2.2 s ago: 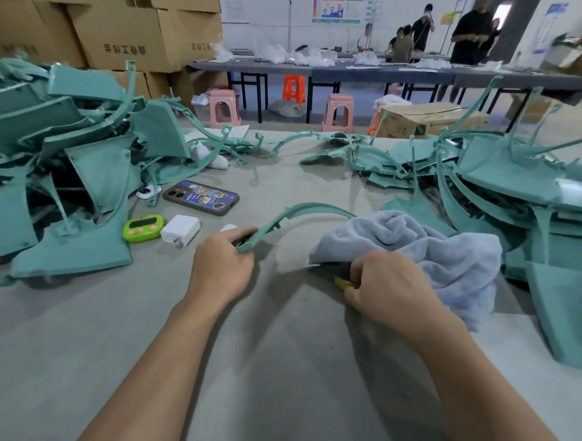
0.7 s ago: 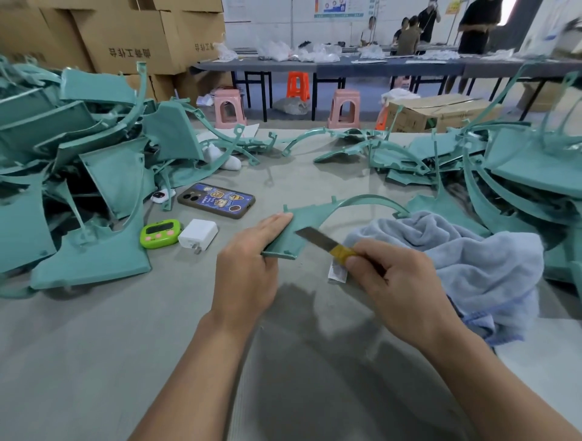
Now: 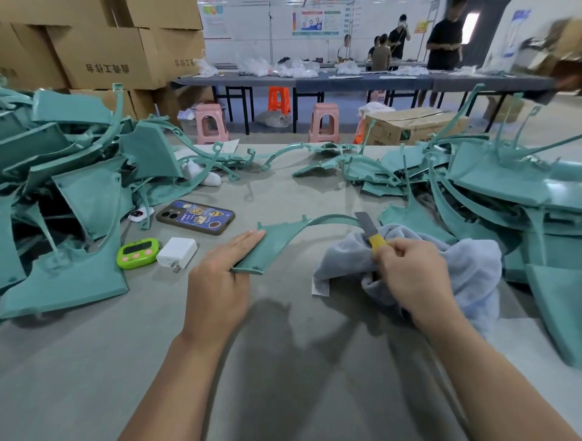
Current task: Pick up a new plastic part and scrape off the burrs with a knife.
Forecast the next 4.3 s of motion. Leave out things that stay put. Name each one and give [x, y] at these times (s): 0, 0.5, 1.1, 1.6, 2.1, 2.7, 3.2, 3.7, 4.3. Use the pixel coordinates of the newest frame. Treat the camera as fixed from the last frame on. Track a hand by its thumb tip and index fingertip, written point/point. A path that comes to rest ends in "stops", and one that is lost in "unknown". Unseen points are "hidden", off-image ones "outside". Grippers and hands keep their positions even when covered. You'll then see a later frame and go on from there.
teal plastic part with curved arm: [275, 243] [259, 240] [266, 241] [252, 228] [276, 275] [276, 277] [276, 278] [273, 278] [273, 273]
yellow-handled knife: [374, 235] [386, 236] [399, 239] [402, 225] [344, 252] [360, 235] [338, 256] [342, 254] [321, 272]
left hand: [239, 264]/[259, 231] [242, 257]/[254, 224] [239, 262]/[257, 225] [245, 256]/[240, 261] [262, 276]/[263, 264] [263, 281]/[262, 266] [264, 283]/[265, 268] [261, 281]/[264, 267] [260, 271]/[262, 260]
right hand: [380, 244]/[376, 263] [391, 250]/[382, 264] [400, 250]/[387, 262] [399, 242]/[385, 258] [359, 258]/[356, 273] [373, 247]/[367, 262] [349, 261]/[351, 274] [357, 258]/[359, 273] [336, 275]/[323, 280]

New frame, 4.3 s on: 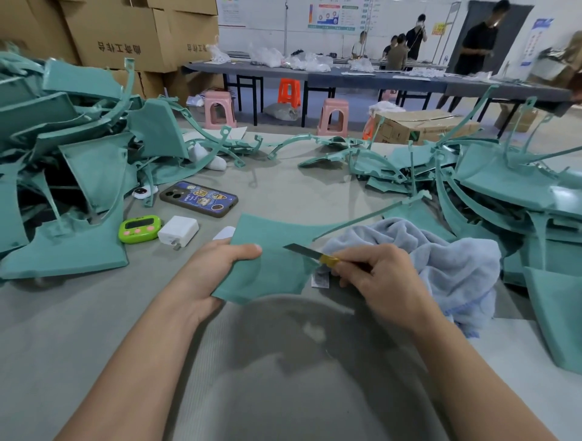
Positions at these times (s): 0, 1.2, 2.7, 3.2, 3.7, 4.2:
teal plastic part with curved arm: [273, 256] [268, 251] [265, 250] [279, 244] [273, 243] [278, 241]
yellow-handled knife: [320, 257] [336, 244] [318, 247] [315, 244] [309, 247] [285, 263]
right hand: [335, 262]/[322, 265] [353, 250]/[342, 254] [330, 258]/[328, 273] [326, 254]/[330, 270] [322, 259]/[327, 275] [299, 269]/[299, 291]

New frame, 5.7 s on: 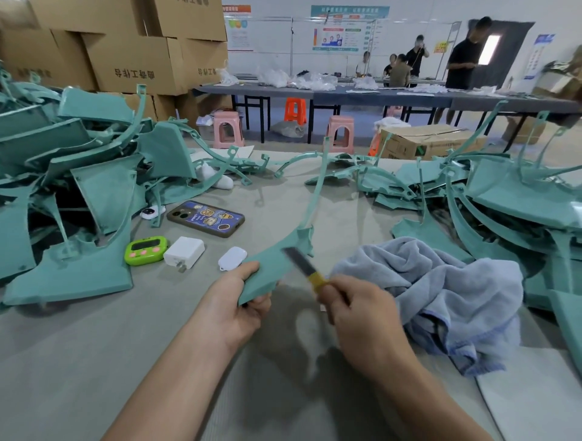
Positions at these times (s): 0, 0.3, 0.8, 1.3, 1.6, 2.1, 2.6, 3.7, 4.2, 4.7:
teal plastic part with curved arm: [277, 261] [285, 257] [303, 321] [284, 264] [278, 263] [284, 261] [272, 257] [285, 264] stops
yellow-handled knife: [311, 274] [330, 259] [317, 280] [289, 290] [324, 264] [293, 293] [334, 254] [372, 246] [290, 296] [283, 303]
left hand: [262, 268]/[266, 267] [267, 258]/[275, 254] [298, 286]/[305, 274] [253, 256]/[258, 257] [255, 264]/[253, 263] [259, 267]/[254, 270] [253, 263]/[247, 264] [267, 264]/[264, 263] [268, 265]/[263, 266] [263, 263]/[263, 263]
right hand: [320, 287]/[328, 307] [320, 276]/[311, 288] [326, 289]/[326, 309] [300, 302]/[301, 318] [333, 277]/[334, 297] [308, 306]/[321, 320] [333, 273]/[337, 298] [369, 260]/[356, 261] [306, 300]/[303, 300] [297, 304]/[301, 310]

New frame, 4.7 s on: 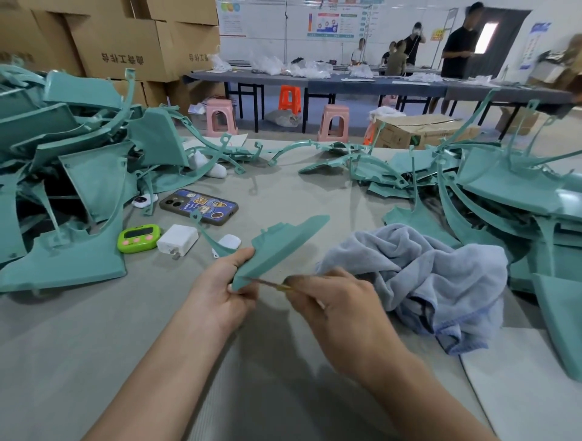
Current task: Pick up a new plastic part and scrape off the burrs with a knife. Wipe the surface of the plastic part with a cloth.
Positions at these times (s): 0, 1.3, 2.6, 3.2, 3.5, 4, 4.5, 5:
teal plastic part with curved arm: [277, 247] [282, 308] [307, 225] [346, 214] [327, 213] [334, 227] [351, 269] [327, 239]
yellow-handled knife: [276, 286] hidden hidden [307, 265] stops
light blue cloth: [427, 277] [427, 277] [424, 294] [421, 293] [412, 291] [422, 292] [402, 272] [446, 269]
left hand: [257, 249]/[256, 250] [285, 275]/[290, 257] [305, 257]/[312, 218] [351, 280]/[353, 253] [312, 288]/[325, 285] [318, 292]/[323, 294] [317, 301]/[364, 239] [296, 278]/[336, 241]
right hand: [290, 288]/[294, 293] [316, 290]/[314, 308] [331, 280]/[317, 252] [338, 255]/[341, 258] [312, 264]/[312, 258] [327, 271]/[323, 274] [412, 212]/[408, 241] [479, 219]/[472, 240]

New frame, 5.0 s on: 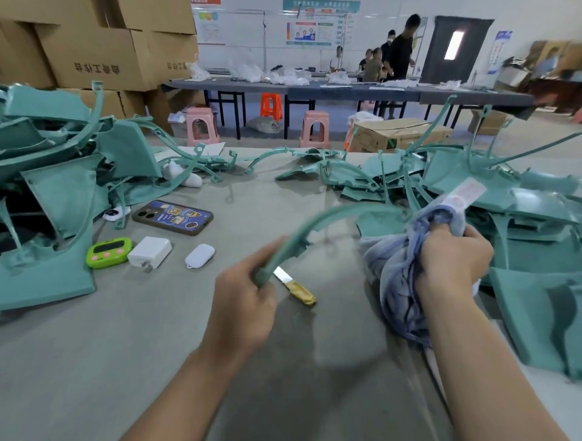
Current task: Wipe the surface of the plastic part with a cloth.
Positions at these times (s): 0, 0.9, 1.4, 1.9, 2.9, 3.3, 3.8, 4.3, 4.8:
teal plastic part with curved arm: [293, 246] [252, 247] [275, 270] [294, 256] [254, 268] [258, 257] [267, 302] [255, 276] [274, 306]
light blue cloth: [409, 268] [382, 290] [378, 290] [359, 298] [356, 290] [351, 300] [370, 290] [380, 294] [384, 309]
left hand: [265, 285]/[300, 247] [227, 242]/[238, 239] [270, 254]/[256, 247] [320, 278]/[304, 219] [248, 241]/[256, 245] [234, 237]/[241, 241] [270, 258]/[280, 261] [222, 247]/[221, 246] [262, 250]/[256, 250]
right hand: [439, 219]/[433, 239] [361, 298]/[341, 306] [329, 266]/[327, 285] [331, 257]/[335, 265] [301, 255]/[292, 252] [257, 316]/[246, 327] [297, 251]/[290, 242] [355, 269]/[342, 251] [288, 334]/[263, 288]

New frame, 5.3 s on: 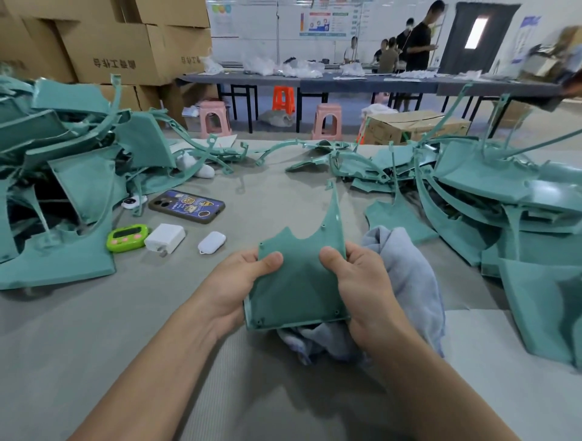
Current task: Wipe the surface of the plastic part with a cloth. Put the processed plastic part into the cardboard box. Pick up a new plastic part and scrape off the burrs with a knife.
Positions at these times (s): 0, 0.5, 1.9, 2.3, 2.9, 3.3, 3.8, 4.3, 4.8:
teal plastic part with curved arm: [298, 277] [317, 264] hidden hidden hidden hidden hidden hidden hidden
teal plastic part with curved arm: [398, 216] [398, 216] [398, 216] [398, 216] [398, 216] [398, 216] [398, 216] [398, 216] [374, 215]
left hand: [283, 259]/[301, 260] [291, 227]/[302, 232] unknown
right hand: [321, 251]/[307, 253] [345, 231]/[327, 228] unknown

